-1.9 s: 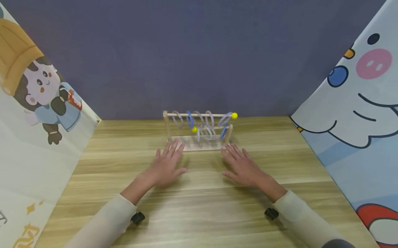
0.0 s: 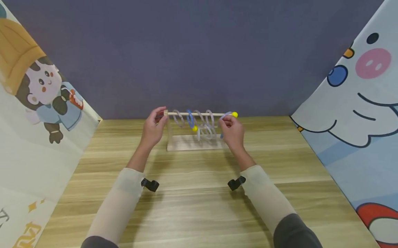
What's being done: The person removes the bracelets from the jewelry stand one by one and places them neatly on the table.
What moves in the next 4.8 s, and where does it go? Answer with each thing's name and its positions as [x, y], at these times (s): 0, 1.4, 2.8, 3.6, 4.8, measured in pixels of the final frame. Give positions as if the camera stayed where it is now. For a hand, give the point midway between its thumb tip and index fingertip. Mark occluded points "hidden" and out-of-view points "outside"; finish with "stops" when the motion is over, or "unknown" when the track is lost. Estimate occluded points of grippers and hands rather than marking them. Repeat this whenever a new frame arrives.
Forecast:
lavender bracelet: [226, 118] [228, 116] [241, 115] [245, 125] [214, 150]
right hand: [223, 119] [228, 119] [241, 119] [246, 131] [214, 159]

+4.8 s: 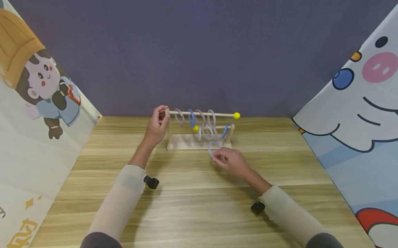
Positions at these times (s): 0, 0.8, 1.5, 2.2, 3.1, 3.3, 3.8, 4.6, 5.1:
lavender bracelet: [215, 150] [199, 164] stops
right hand: [215, 160] [199, 174] [199, 174] [200, 176] [200, 170] [202, 162] [210, 140] [217, 124] [214, 123]

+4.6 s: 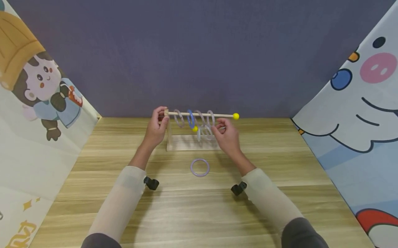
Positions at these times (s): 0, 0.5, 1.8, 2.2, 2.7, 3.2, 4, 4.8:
pale pink bracelet: [211, 118] [211, 119] [215, 119] [218, 119] [225, 118] [232, 118] [243, 117] [242, 129]
right hand: [216, 124] [213, 124] [215, 124] [219, 123] [226, 122] [234, 122] [245, 122] [243, 135]

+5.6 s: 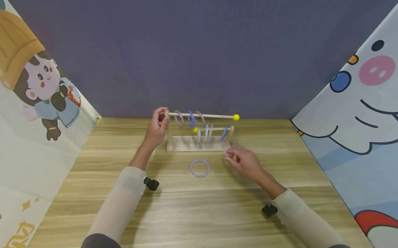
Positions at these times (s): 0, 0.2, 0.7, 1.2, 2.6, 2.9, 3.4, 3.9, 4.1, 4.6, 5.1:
pale pink bracelet: [227, 150] [223, 157] [220, 167] stops
right hand: [228, 158] [225, 163] [220, 173] [219, 176] [219, 142] [215, 134] [208, 126] [204, 124] stops

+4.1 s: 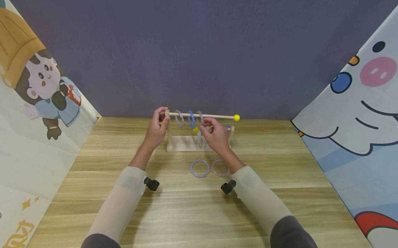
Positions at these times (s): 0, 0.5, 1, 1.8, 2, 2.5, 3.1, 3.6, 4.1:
smoky mauve bracelet: [200, 118] [201, 118] [203, 118] [216, 118] [219, 118] [229, 118] [238, 118] [243, 120] [243, 132]
right hand: [203, 123] [203, 122] [205, 122] [217, 121] [221, 121] [230, 121] [240, 121] [244, 125] [245, 136]

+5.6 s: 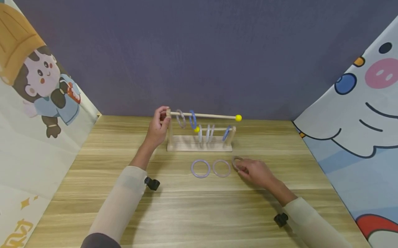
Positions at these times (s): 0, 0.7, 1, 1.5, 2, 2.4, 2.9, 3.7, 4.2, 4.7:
right hand: [240, 171] [240, 177] [240, 176] [237, 168] [230, 150] [221, 140] [210, 129] [194, 122] [195, 122] [200, 122]

